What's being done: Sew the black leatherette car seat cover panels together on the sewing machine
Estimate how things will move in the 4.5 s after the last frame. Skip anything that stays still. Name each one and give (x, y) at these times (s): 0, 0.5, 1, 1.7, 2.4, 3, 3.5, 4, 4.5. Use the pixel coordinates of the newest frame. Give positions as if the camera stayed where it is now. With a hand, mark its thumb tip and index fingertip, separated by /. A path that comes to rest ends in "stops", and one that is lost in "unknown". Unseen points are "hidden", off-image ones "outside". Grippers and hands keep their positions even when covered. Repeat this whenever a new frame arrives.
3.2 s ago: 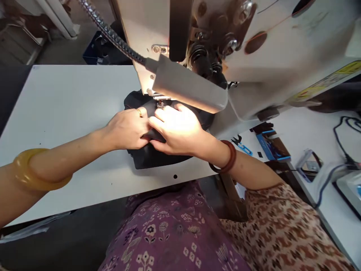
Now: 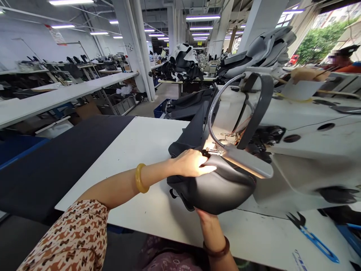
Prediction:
black leatherette car seat cover: (203, 181) (203, 182) (203, 181) (194, 154) (196, 152) (187, 158) (181, 144) stops
left hand: (216, 170)/(199, 170) (216, 168)/(200, 169) (203, 175)/(198, 170) (201, 175)/(206, 166) (203, 171)/(205, 171) (167, 161)/(162, 171) (203, 166)/(208, 164) (200, 163)/(201, 168) (203, 165)/(203, 167)

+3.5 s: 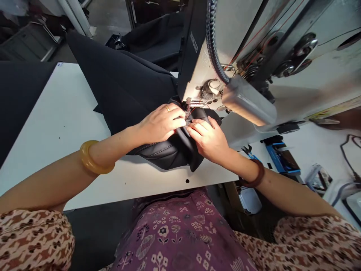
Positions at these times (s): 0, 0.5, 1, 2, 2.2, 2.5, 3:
left hand: (178, 126)/(184, 123) (174, 124)/(176, 128) (178, 125)/(178, 127) (178, 127)/(181, 120) (180, 127)/(181, 120) (178, 129)/(182, 125) (178, 130)/(182, 126)
right hand: (193, 134)/(186, 129) (195, 128)/(186, 125) (200, 128)/(186, 122) (196, 123)/(185, 121) (197, 120)/(184, 118) (194, 130)/(187, 128) (193, 127)/(187, 125)

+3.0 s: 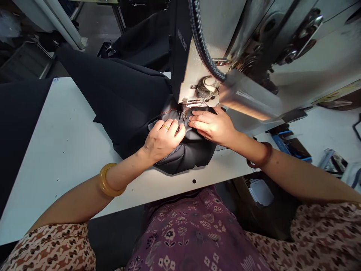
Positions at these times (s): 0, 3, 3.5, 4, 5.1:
black leatherette car seat cover: (142, 105) (146, 115) (148, 112) (155, 110) (150, 110)
left hand: (179, 132)/(183, 128) (194, 142)/(187, 132) (187, 157)/(190, 141) (171, 152)/(185, 131) (180, 143)/(189, 127)

